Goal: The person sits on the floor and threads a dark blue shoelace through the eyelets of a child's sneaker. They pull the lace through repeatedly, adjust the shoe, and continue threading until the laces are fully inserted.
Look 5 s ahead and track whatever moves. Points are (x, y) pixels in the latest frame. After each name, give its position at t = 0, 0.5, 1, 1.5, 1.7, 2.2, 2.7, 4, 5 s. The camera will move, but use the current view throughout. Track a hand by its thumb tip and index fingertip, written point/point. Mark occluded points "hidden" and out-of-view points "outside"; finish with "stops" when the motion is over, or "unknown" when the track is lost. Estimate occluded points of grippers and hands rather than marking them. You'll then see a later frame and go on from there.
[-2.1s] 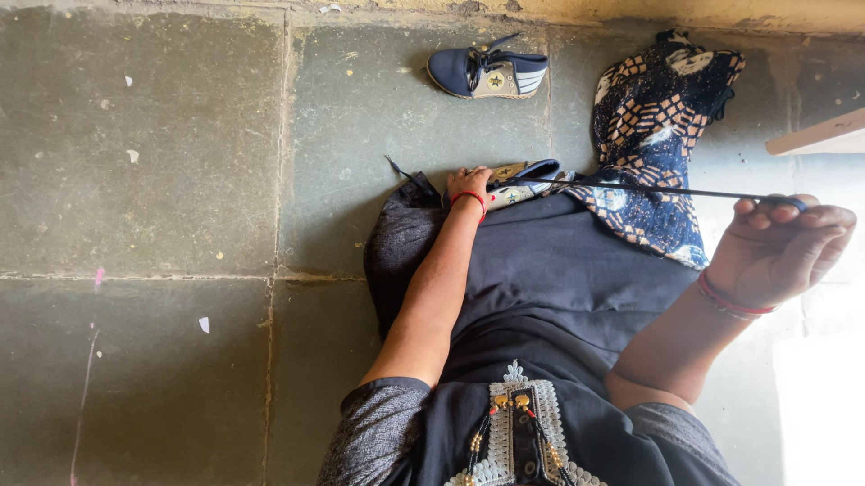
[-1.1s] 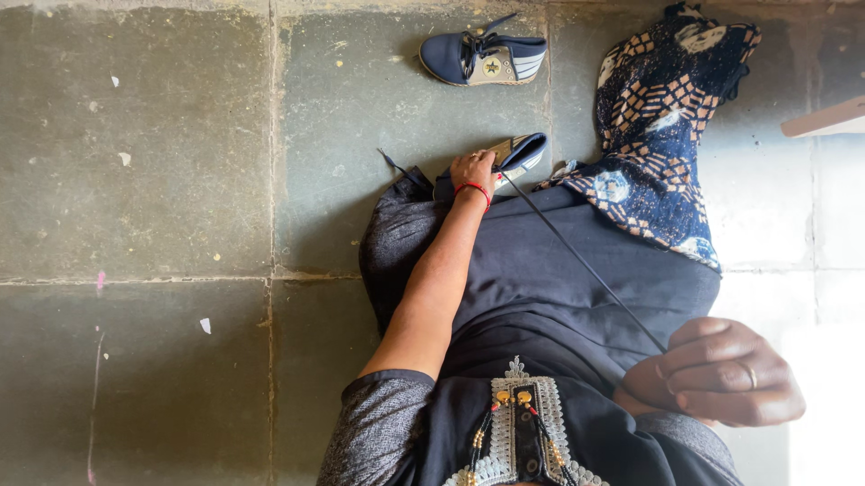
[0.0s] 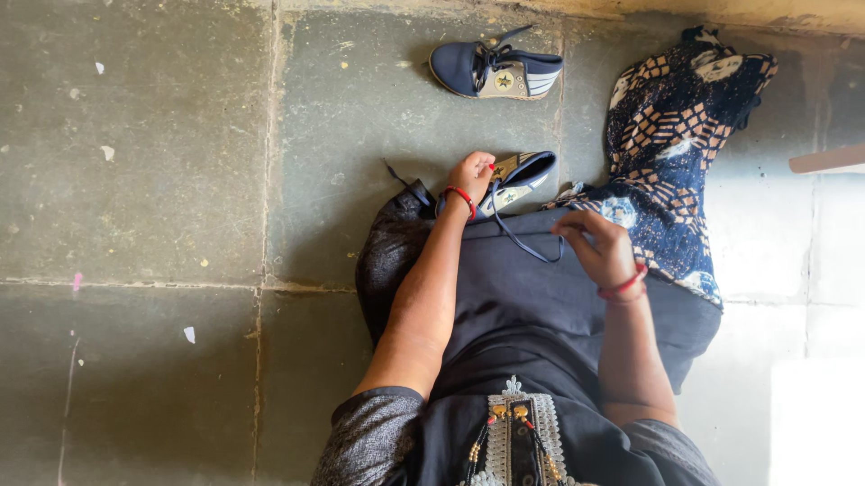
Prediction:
dark blue shoelace: (518, 240) (498, 237) (497, 239) (497, 238) (496, 237) (494, 242) (495, 238) (497, 190) (583, 215)
left hand: (490, 165)/(492, 159) (498, 187)/(498, 174) (501, 202)/(503, 191) (505, 197)/(505, 193) (503, 196)/(504, 195) (501, 201)/(509, 193) (502, 197)/(505, 194) (490, 163)/(492, 159) (489, 203)/(491, 176)
right hand: (564, 230)/(563, 225) (516, 211)/(519, 208) (506, 208)/(508, 206) (509, 202)/(517, 200) (511, 205)/(533, 183) (507, 209)/(516, 198) (505, 208)/(523, 189) (506, 214)/(516, 180) (733, 234)/(726, 233)

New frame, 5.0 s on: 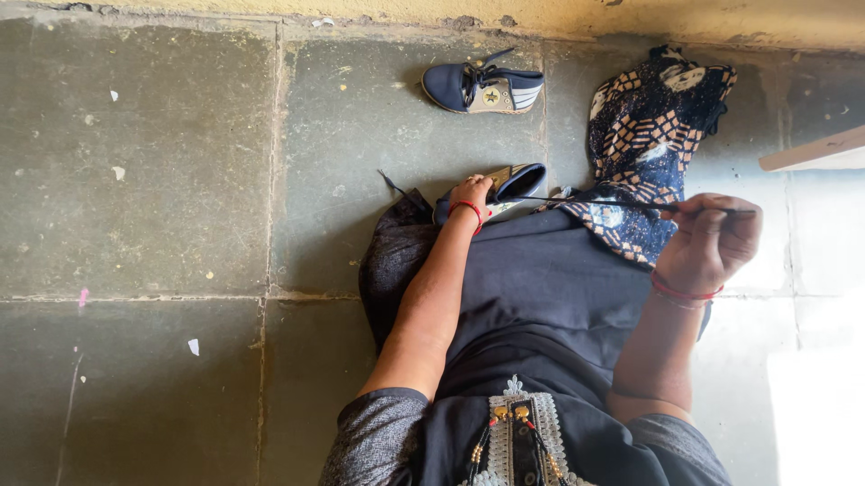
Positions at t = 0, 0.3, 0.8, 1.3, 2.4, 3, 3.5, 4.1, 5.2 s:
dark blue shoelace: (581, 201) (608, 206) (597, 196) (520, 181) (512, 201) (521, 191) (509, 194) stops
left hand: (489, 208)/(489, 182) (488, 204)/(486, 181) (500, 198)/(494, 178) (508, 191)/(502, 177) (490, 169)/(490, 167) (506, 177)/(503, 174) stops
right hand: (720, 206)/(714, 207) (784, 221)/(772, 224) (725, 197)/(721, 199) (523, 170)/(521, 166) (532, 186)/(531, 181) (531, 179)/(532, 177) (512, 186)/(514, 182) stops

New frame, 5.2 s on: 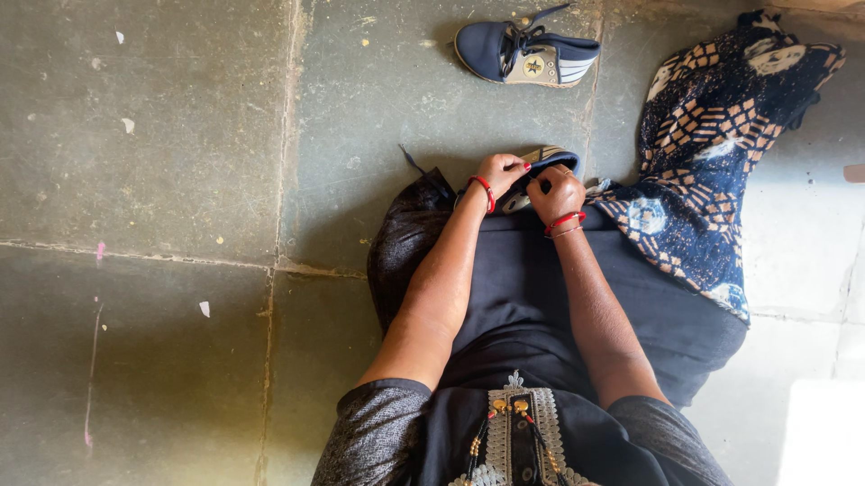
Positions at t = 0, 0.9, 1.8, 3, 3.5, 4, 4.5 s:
navy and beige child's sneaker: (526, 181) (524, 175) (542, 182) (534, 160) (531, 165) (533, 169) (535, 162)
dark blue shoelace: (532, 184) (514, 140) (564, 187) (649, 239) (585, 215) (537, 168) (537, 155)
left hand: (527, 165)/(525, 166) (496, 129)/(488, 125) (534, 207)/(541, 164) (531, 179)/(532, 138) (500, 122)/(492, 112) (509, 128)/(505, 124) (512, 138)/(506, 130)
right hand: (534, 180)/(539, 182) (524, 188)/(547, 163) (615, 178)/(603, 184) outside (713, 273)/(722, 264) (556, 173)/(569, 159) (565, 164)/(568, 162)

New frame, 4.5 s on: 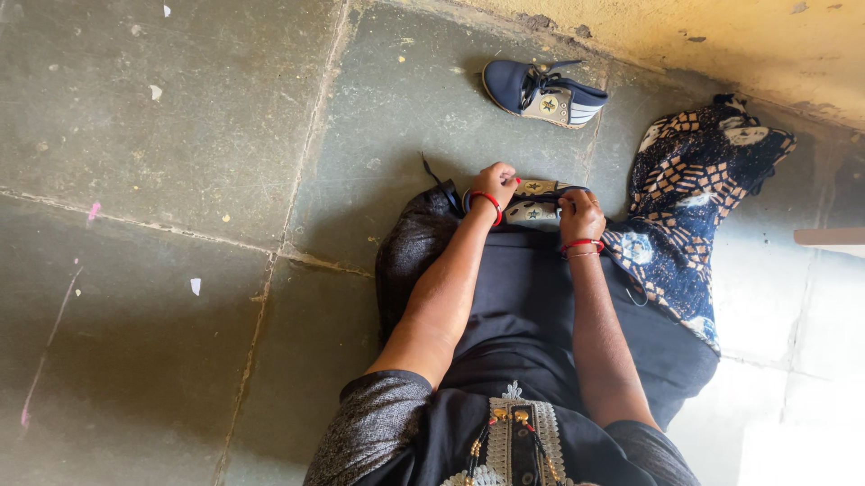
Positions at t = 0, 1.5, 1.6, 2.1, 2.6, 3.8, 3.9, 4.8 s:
navy and beige child's sneaker: (532, 204) (547, 177) (549, 176) (583, 192) (561, 212) (527, 195) (526, 197) (527, 214)
dark blue shoelace: (538, 194) (502, 194) (504, 191) (521, 155) (521, 158) (439, 167) (426, 172) (431, 176)
left hand: (517, 179)/(512, 173) (497, 162)/(491, 159) (498, 163)/(491, 159) (514, 190)/(497, 168) (495, 158)/(498, 163) (377, 152)/(358, 157) (382, 147)/(349, 157) (521, 237)/(532, 190)
right hand: (564, 201)/(566, 199) (576, 194)/(593, 190) (576, 197)/(592, 193) (607, 217)/(620, 214) (598, 230)/(609, 225) (565, 212)/(575, 204) (565, 212)/(574, 204) (548, 213)/(556, 203)

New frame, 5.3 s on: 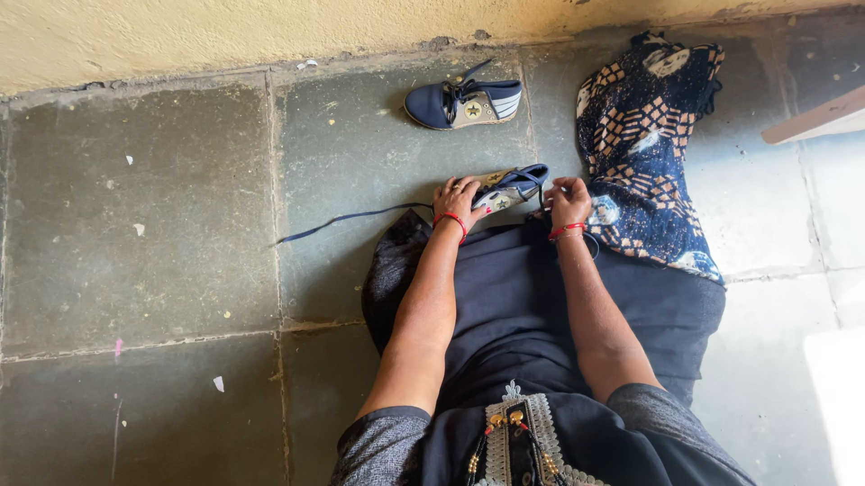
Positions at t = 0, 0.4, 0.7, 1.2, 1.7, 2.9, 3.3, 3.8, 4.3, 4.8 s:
dark blue shoelace: (392, 208) (525, 191) (505, 203) (509, 233) (485, 195) (383, 201) (383, 201) (383, 201) (383, 201) (487, 177)
right hand: (555, 185)/(556, 180) (530, 194)/(531, 196) (508, 229)/(500, 233) (553, 298)/(553, 283) (484, 209)/(485, 209) (664, 138)/(673, 111) (511, 210)/(511, 189) (511, 208)/(508, 190) (511, 192)/(508, 177) (496, 193)/(505, 190)

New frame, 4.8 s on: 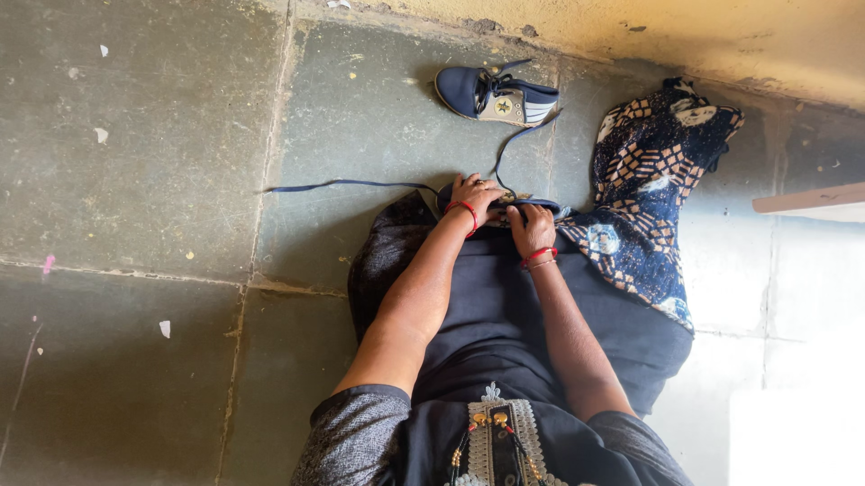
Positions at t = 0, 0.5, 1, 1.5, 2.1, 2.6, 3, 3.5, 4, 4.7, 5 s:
navy and beige child's sneaker: (504, 211) (507, 212) (506, 198) (499, 196) (495, 205) (495, 206) (495, 207) (496, 210) (485, 207) (496, 205) (502, 206)
dark blue shoelace: (503, 189) (523, 192) (561, 242) (555, 241) (376, 187) stops
left hand: (495, 216)/(502, 193) (493, 220)/(504, 193) (493, 213)/(496, 184) (499, 205)/(498, 180) (491, 203)/(495, 201) (494, 204)/(496, 204) (488, 216)/(489, 209) (489, 217)/(490, 215) (489, 227)/(487, 221) (489, 215)/(491, 208) (489, 216)/(493, 208)
right hand: (511, 208)/(519, 206) (533, 225)/(539, 212) (628, 296)/(619, 300) (579, 291)/(589, 277) (511, 213)/(515, 199) (505, 210)/(512, 198) (505, 212)/(510, 198) (505, 214)/(509, 199) (500, 220)/(505, 204) (510, 226)/(520, 200) (504, 225)/(508, 206)

